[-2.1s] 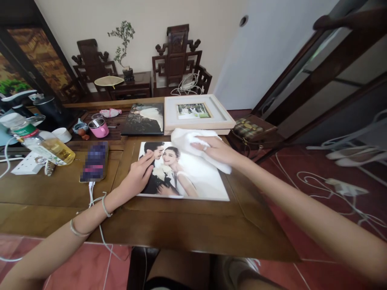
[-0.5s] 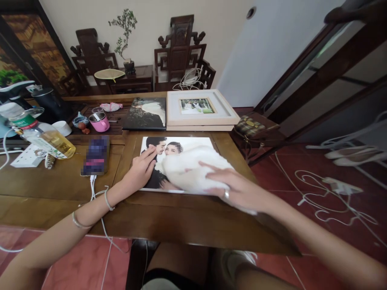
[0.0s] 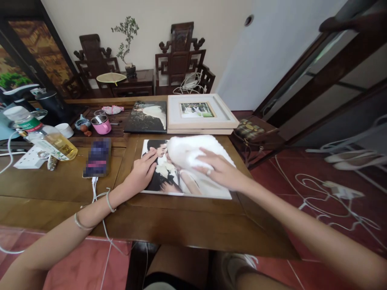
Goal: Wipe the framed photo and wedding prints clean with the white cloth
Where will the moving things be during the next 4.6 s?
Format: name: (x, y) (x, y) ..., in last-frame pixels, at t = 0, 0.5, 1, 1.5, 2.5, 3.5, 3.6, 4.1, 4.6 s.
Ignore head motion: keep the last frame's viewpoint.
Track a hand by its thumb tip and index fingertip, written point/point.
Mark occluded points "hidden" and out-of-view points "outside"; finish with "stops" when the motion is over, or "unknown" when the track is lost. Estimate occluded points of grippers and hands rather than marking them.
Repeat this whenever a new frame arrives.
white cloth: (195, 155) (195, 162) (192, 172) (186, 150) (187, 145) (189, 147) (178, 156) (194, 175) (163, 145)
left hand: (155, 164)/(162, 154) (155, 164)/(162, 154) (155, 164)/(161, 153) (155, 164)/(162, 154) (155, 164)/(161, 154) (155, 161)/(161, 152) (152, 156)/(159, 148) (157, 165)/(163, 153) (158, 164)/(164, 156)
right hand: (194, 168)/(189, 169) (198, 176)/(197, 180) (201, 198)/(186, 204) (185, 163)/(176, 166) (183, 156)/(174, 157) (175, 161)/(168, 157) (172, 176)/(163, 174) (201, 198)/(195, 199) (150, 143)/(149, 147)

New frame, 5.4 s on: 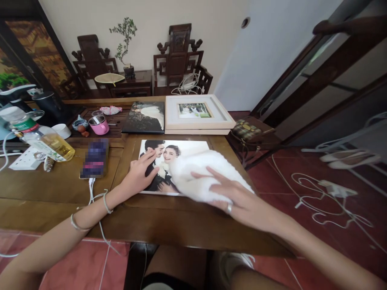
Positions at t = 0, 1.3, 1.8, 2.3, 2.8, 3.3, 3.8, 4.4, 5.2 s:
white cloth: (204, 176) (209, 174) (204, 157) (202, 172) (195, 154) (199, 162) (199, 160) (189, 153) (186, 166)
right hand: (205, 201)/(206, 208) (210, 187)/(212, 193) (201, 162)/(203, 170) (203, 188)/(207, 194) (192, 162)/(192, 169) (198, 171)/(201, 178) (196, 167)/(198, 174) (186, 158)/(187, 165) (185, 177)/(181, 182)

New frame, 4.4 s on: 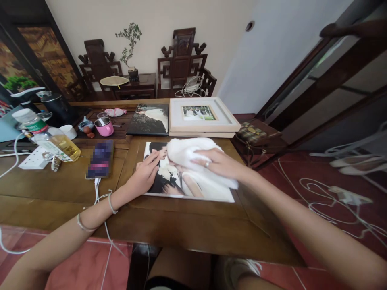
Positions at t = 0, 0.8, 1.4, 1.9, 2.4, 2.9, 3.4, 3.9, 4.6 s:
white cloth: (195, 155) (192, 168) (189, 183) (191, 152) (189, 185) (192, 149) (186, 192) (177, 147) (211, 153)
right hand: (192, 161)/(193, 168) (191, 179)/(187, 184) (193, 205)/(182, 211) (185, 159)/(186, 166) (192, 211)/(178, 214) (184, 159)/(179, 163) (194, 220)/(183, 226) (163, 142)/(161, 148) (209, 155)/(207, 162)

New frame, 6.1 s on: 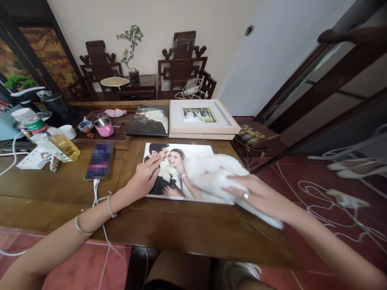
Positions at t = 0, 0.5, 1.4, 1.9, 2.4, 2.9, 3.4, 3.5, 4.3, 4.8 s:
white cloth: (218, 178) (213, 166) (207, 162) (208, 175) (203, 171) (206, 174) (200, 168) (197, 184) (191, 165) (192, 165)
right hand: (223, 188)/(223, 195) (210, 173)/(213, 183) (202, 168)/(204, 178) (208, 187)/(211, 195) (199, 182)/(201, 191) (206, 183)/(214, 194) (195, 180)/(196, 189) (198, 206)/(196, 212) (185, 174)/(182, 181) (191, 171)/(188, 178)

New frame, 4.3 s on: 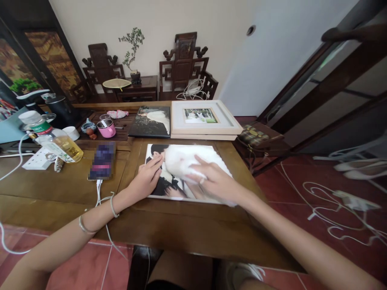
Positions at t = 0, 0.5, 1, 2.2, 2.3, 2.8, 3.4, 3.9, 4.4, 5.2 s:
white cloth: (193, 165) (194, 166) (173, 184) (197, 152) (209, 151) (213, 195) (214, 164) (219, 178) (215, 170) (209, 156)
left hand: (161, 170)/(167, 160) (161, 170)/(167, 160) (151, 156)/(157, 148) (161, 172)/(168, 160) (162, 172)/(168, 160) (163, 171)/(168, 160) (163, 171)/(169, 160) (163, 172)/(168, 160) (163, 171)/(168, 160) (160, 169)/(167, 159)
right hand: (187, 175)/(184, 181) (193, 172)/(191, 179) (175, 212)/(164, 218) (190, 146)/(187, 152) (203, 146)/(201, 153) (221, 223)/(222, 228) (209, 172)/(212, 181) (219, 185)/(230, 198) (212, 181)/(215, 191) (201, 160)/(202, 168)

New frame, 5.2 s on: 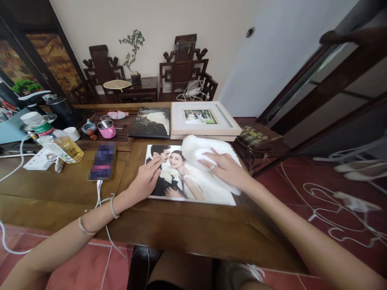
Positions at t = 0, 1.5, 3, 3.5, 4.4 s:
white cloth: (209, 157) (205, 175) (188, 164) (201, 166) (216, 171)
right hand: (200, 160)/(201, 169) (205, 187)/(205, 195) (181, 175)/(175, 179) (195, 173)/(193, 181) (212, 175)/(213, 187)

